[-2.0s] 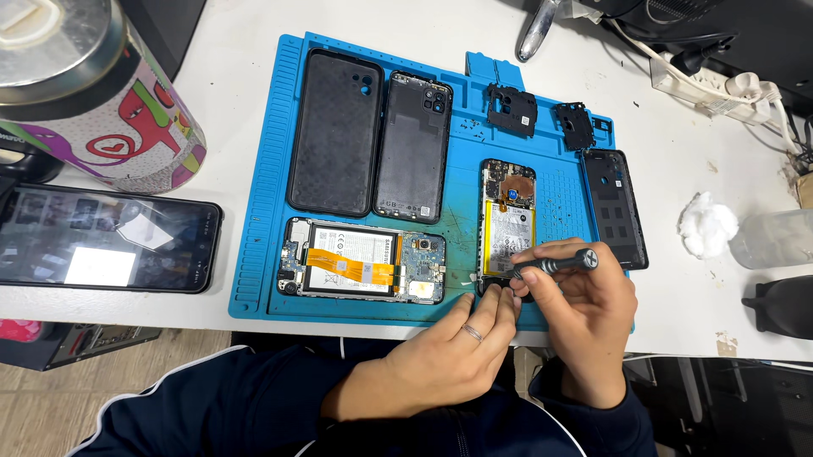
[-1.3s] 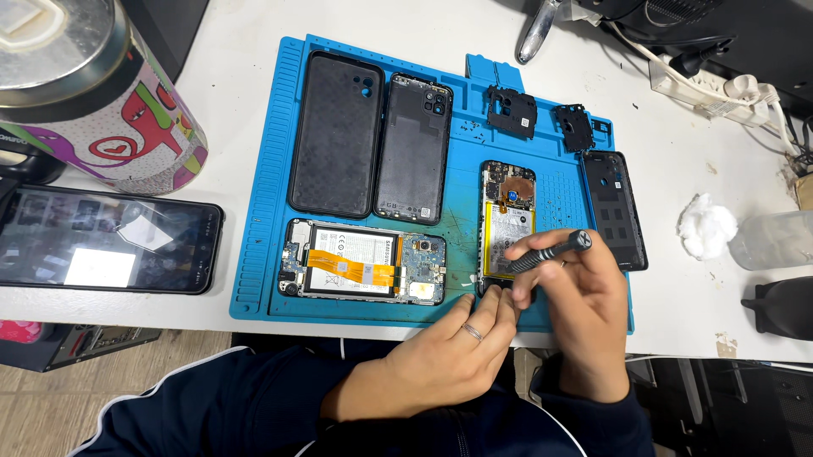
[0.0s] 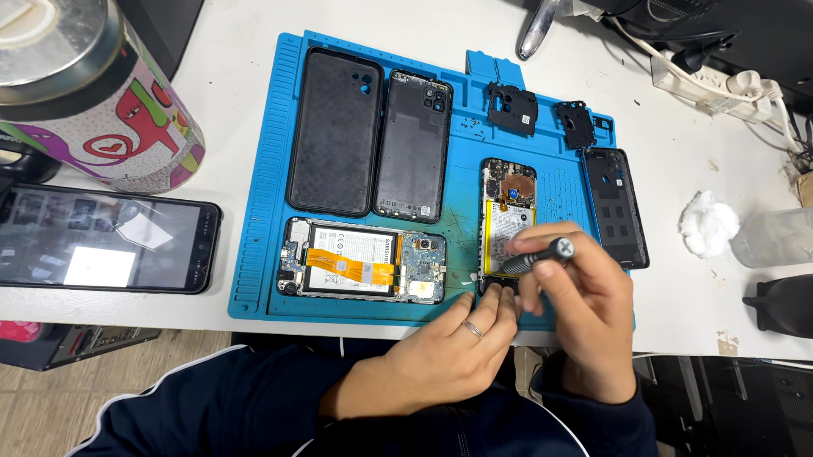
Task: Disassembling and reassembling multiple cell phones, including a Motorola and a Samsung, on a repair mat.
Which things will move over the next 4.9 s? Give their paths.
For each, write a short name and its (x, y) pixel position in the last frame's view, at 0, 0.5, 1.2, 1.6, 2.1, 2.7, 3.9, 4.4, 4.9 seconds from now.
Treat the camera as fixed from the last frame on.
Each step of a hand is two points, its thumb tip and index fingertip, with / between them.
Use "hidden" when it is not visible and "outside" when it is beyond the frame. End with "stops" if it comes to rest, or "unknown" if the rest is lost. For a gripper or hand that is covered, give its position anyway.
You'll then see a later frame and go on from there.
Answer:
black precision screwdriver with silver cap: (527, 261) (529, 264) (536, 267) (529, 273) (528, 273) (531, 266) (536, 257) (646, 284) (656, 312)
left hand: (507, 342)/(515, 304) (506, 342)/(514, 304) (508, 339)/(516, 301) (506, 341)/(512, 310) (507, 337)/(515, 308) (505, 336)/(516, 308) (505, 339)/(520, 302) (504, 339)/(528, 302) (511, 327)/(536, 298)
right hand: (543, 261)/(520, 252) (545, 265)/(531, 255) (532, 267)/(556, 268) (536, 276)/(532, 267) (545, 271)/(522, 264) (540, 274)/(519, 261) (514, 253)/(518, 247) (656, 287)/(653, 273) (639, 298)/(641, 291)

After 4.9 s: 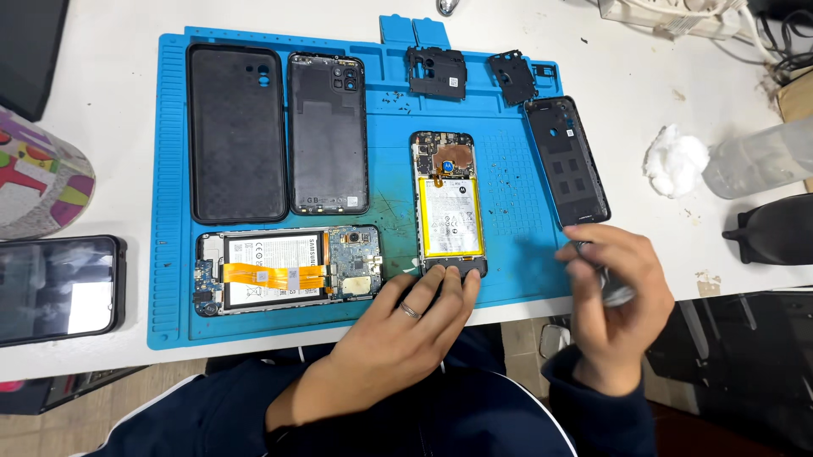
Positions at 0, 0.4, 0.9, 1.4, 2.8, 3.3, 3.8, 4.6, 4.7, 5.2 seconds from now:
black precision screwdriver with silver cap: (601, 272) (535, 279) (550, 282) (539, 272) (526, 278) (523, 286) (523, 286) (524, 289) (524, 289) (525, 282)
right hand: (582, 260)/(584, 252) (514, 265)/(505, 267) (530, 255)/(520, 264) (499, 252)/(498, 254) (492, 258)/(493, 262) stops

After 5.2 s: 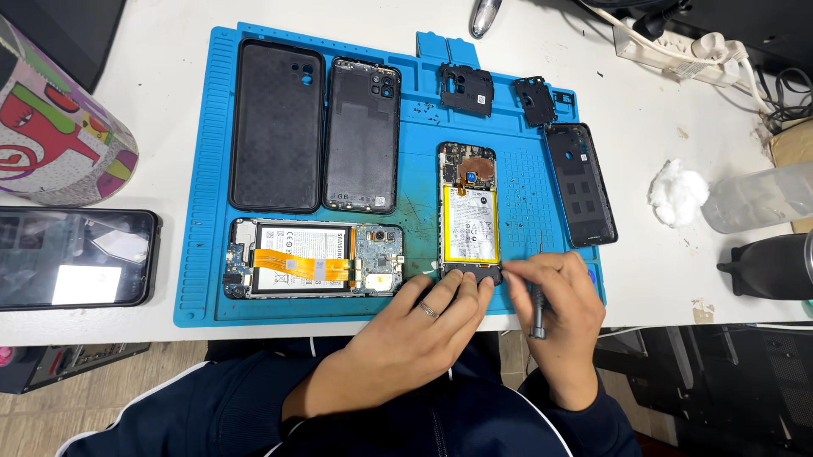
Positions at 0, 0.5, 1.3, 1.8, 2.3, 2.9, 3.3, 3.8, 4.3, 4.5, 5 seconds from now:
black precision screwdriver with silver cap: (537, 292) (544, 281) (536, 280) (534, 280) (530, 280) (534, 285) (557, 286) (547, 295) (561, 267) hidden hidden
left hand: (466, 317)/(488, 281) (467, 319)/(488, 282) (467, 319)/(487, 282) (466, 316)/(487, 282) (466, 316)/(486, 282) (466, 317)/(488, 283) (467, 319)/(490, 281) (488, 321)/(495, 281) (483, 321)/(492, 282) (482, 318)/(489, 281) (466, 318)/(486, 283)
right hand: (510, 271)/(507, 266) (532, 263)/(504, 264) (525, 259)/(508, 276) (523, 262)/(507, 269) (506, 271)/(506, 269) (506, 273)/(503, 269) (522, 269)/(522, 258) (559, 288)/(535, 273) (535, 281)/(537, 268) (515, 268)/(512, 266) (505, 265)/(507, 271)

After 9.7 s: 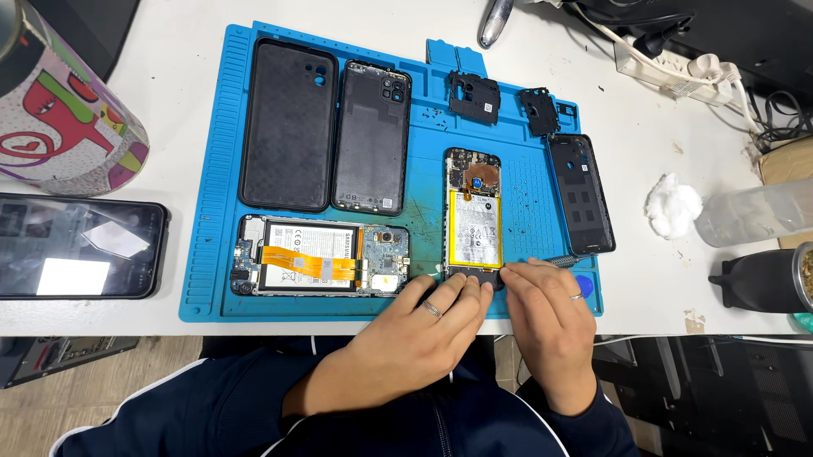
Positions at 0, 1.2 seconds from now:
right hand: (509, 277)/(504, 271) (553, 206)/(549, 209)

